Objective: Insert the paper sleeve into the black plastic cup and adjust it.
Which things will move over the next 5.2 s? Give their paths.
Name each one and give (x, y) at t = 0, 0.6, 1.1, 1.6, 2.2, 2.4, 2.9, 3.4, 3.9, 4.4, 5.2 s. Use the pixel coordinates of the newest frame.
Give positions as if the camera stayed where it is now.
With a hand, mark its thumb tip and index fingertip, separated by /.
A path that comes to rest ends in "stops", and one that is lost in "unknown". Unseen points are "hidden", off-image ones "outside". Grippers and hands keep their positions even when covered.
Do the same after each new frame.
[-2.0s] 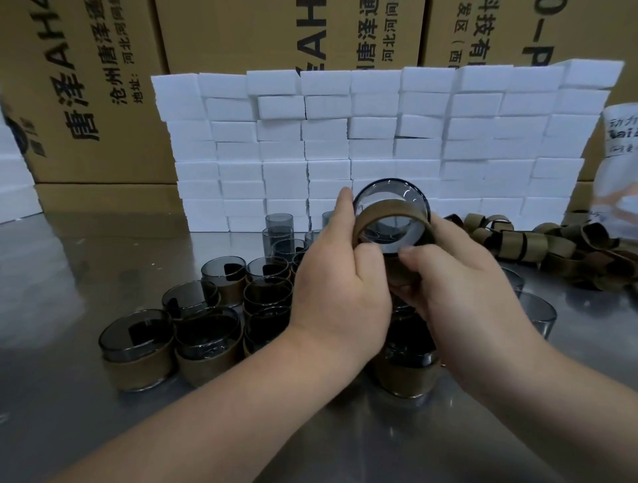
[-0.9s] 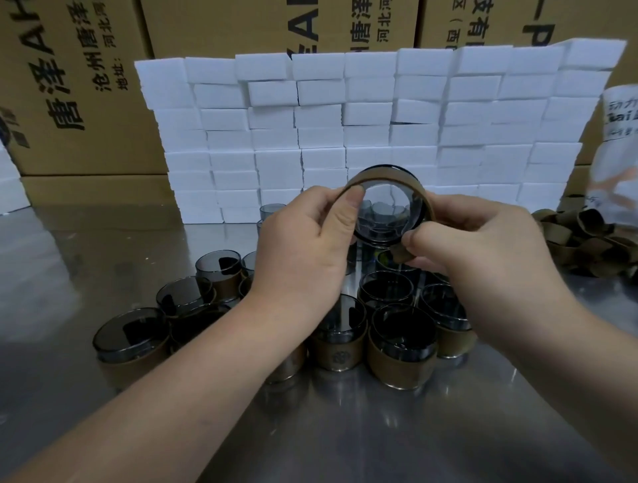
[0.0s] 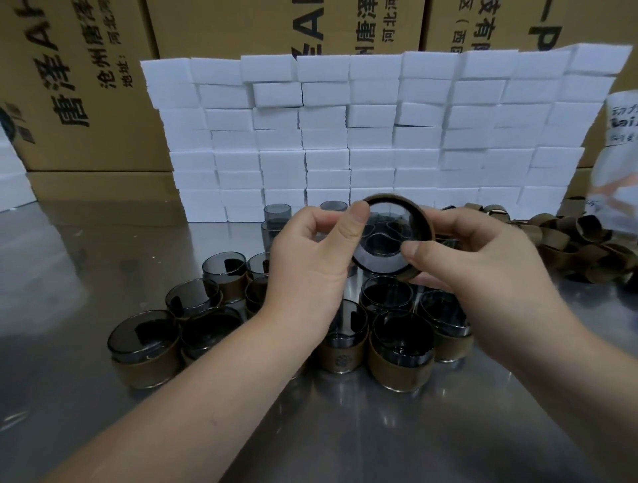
smoky black cup: (389, 236) (382, 245) (386, 247) (383, 245) (388, 242) (389, 259) (389, 259) (402, 283) (400, 291) (405, 302) (408, 318)
brown paper sleeve: (392, 236) (385, 243) (389, 246) (385, 239) (389, 263) (390, 277) (390, 278) (402, 299) (401, 306) (406, 314) (409, 325)
left hand: (375, 200)/(367, 220) (345, 176)/(382, 205) (352, 181)/(381, 217) (352, 192)/(383, 208) (352, 203)/(385, 213) (349, 210)/(382, 231) (356, 203)/(388, 231) (348, 213)/(410, 249) (329, 209)/(408, 254) (365, 211)/(394, 283) (371, 212)/(397, 295)
right hand: (397, 248)/(396, 214) (401, 243)/(396, 204) (419, 224)/(377, 227) (405, 231)/(382, 221) (413, 268)/(398, 180) (418, 239)/(386, 233) (410, 233)/(384, 205) (438, 224)/(410, 262) (444, 233)/(416, 274) (442, 239)/(425, 284) (450, 250)/(430, 301)

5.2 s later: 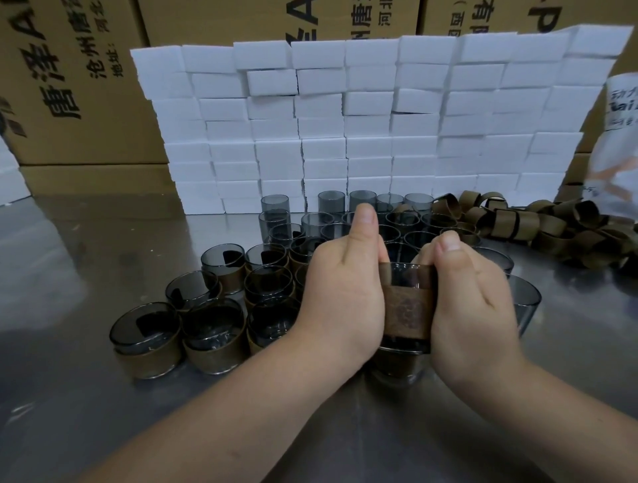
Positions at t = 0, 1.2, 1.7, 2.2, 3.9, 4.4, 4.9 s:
smoky black cup: (406, 306) (408, 305) (364, 260) hidden (353, 253) stops
brown paper sleeve: (407, 313) (408, 310) (364, 264) hidden (353, 269) stops
left hand: (367, 201)/(394, 284) (369, 205)/(396, 276) (311, 167)/(362, 237) unknown
right hand: (447, 238)/(427, 289) (446, 230)/(415, 278) (409, 231)/(383, 199) unknown

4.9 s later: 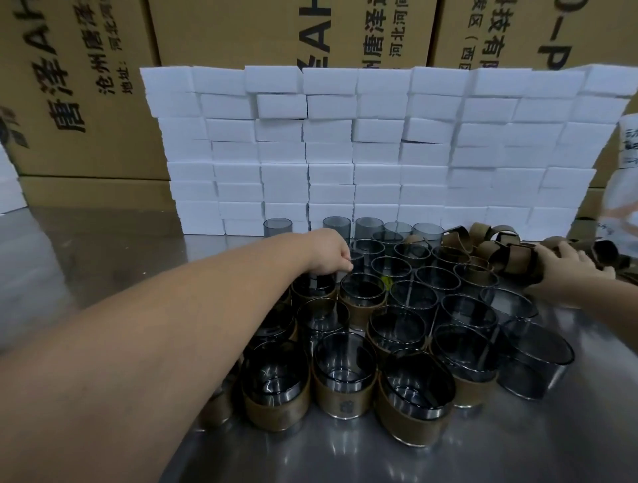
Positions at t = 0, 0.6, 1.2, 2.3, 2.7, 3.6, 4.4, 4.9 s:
smoky black cup: (349, 265) (381, 210) (368, 244) (358, 241) (375, 246) (421, 246) (415, 232) (416, 220)
brown paper sleeve: hidden hidden (549, 233) (420, 267) (424, 270) (438, 253) (422, 230) (427, 220)
left hand: (351, 264)/(346, 268) (367, 192)/(376, 202) (350, 241)/(359, 233) (318, 215)/(332, 222) (335, 221)/(349, 219) (419, 250)/(400, 190) (392, 212)/(393, 197) (401, 202)/(389, 191)
right hand: (517, 289)/(534, 247) (542, 289)/(540, 248) (560, 237)/(556, 227) (422, 245)/(440, 246) (421, 243)/(409, 214) (430, 249)/(436, 210) (412, 245)/(413, 206) (413, 250)/(429, 211)

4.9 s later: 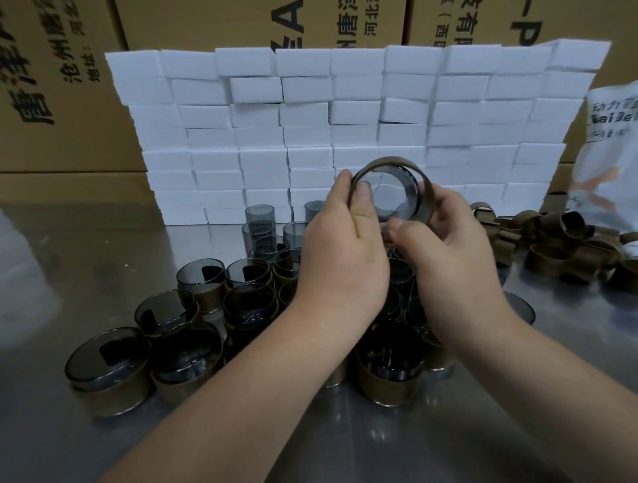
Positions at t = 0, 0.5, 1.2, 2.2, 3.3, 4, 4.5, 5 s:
smoky black cup: (387, 197) (391, 191) (394, 184) (380, 184) (387, 211) (412, 241) (402, 249) (403, 270)
brown paper sleeve: (393, 194) (396, 189) (399, 182) (383, 181) (388, 209) (408, 264) (401, 272) (403, 284)
left hand: (364, 177)/(358, 169) (358, 171)/(365, 166) (371, 164)/(365, 160) (345, 136)/(393, 179) (358, 156)/(384, 174) (403, 189)/(408, 208) (360, 188)/(399, 212) (371, 206)/(401, 242)
right hand: (381, 224)/(395, 186) (407, 219)/(399, 169) (409, 201)/(408, 169) (418, 166)/(365, 192) (404, 165)/(362, 185) (444, 177)/(416, 209) (453, 178)/(415, 212) (455, 200)/(428, 250)

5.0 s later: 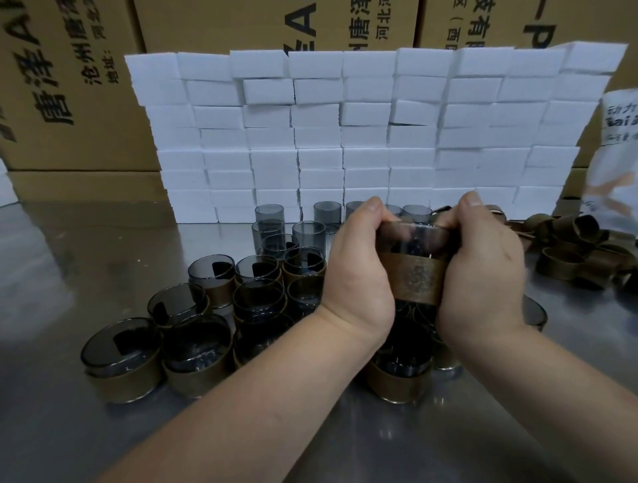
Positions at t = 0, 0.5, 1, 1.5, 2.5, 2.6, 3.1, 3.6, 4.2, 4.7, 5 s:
smoky black cup: (413, 264) (433, 271) (434, 276) (436, 279) (432, 263) (429, 267) (430, 278) (438, 273) (431, 250) (441, 255) (440, 219)
brown paper sleeve: (413, 278) (431, 282) (431, 281) (433, 281) (426, 263) (423, 266) (426, 277) (432, 269) (432, 240) (441, 240) (433, 216)
left hand: (382, 200)/(412, 236) (392, 175)/(416, 240) (400, 168)/(425, 241) (405, 172)/(415, 229) (422, 190)/(413, 241) (424, 191)/(447, 253) (426, 196)/(430, 261) (410, 185)/(403, 257) (458, 224)/(430, 194) (410, 213)/(430, 198) (438, 191)/(431, 136)
right hand: (467, 195)/(439, 244) (485, 168)/(462, 252) (488, 166)/(459, 258) (489, 164)/(464, 260) (456, 173)/(427, 246) (455, 179)/(422, 252) (453, 186)/(438, 259) (456, 167)/(433, 254) (482, 152)/(415, 231) (490, 144)/(452, 237) (485, 110)/(432, 208)

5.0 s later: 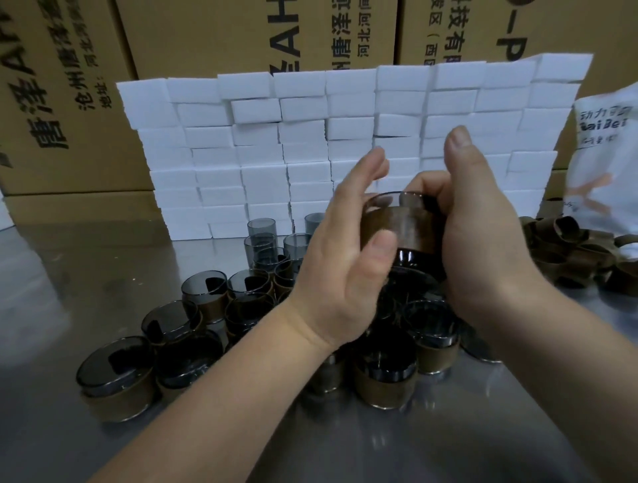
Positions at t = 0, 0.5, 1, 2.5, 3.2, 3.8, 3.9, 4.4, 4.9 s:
smoky black cup: (403, 234) (401, 244) (296, 220) (316, 261) (316, 261) (316, 261) hidden hidden hidden
brown paper sleeve: (403, 229) (400, 245) (300, 221) hidden hidden hidden hidden hidden hidden
smoky black cup: (297, 248) hidden hidden (302, 240) (312, 243) (296, 183) (298, 200) (301, 222) (303, 213)
left hand: (400, 209)/(398, 156) (431, 246)/(424, 217) (318, 208)/(297, 225) (298, 229)/(298, 234) (309, 243)/(306, 255) (276, 196)/(280, 191) (284, 225)/(288, 212) (283, 213)/(313, 222) (271, 188)/(307, 205)
right hand: (440, 132)/(402, 221) (446, 146)/(386, 218) (417, 166)/(384, 196) (425, 162)/(407, 201) (421, 165)/(401, 194) (412, 173)/(396, 200) (421, 171)/(406, 211) (499, 242)/(511, 209) (503, 261)/(493, 233)

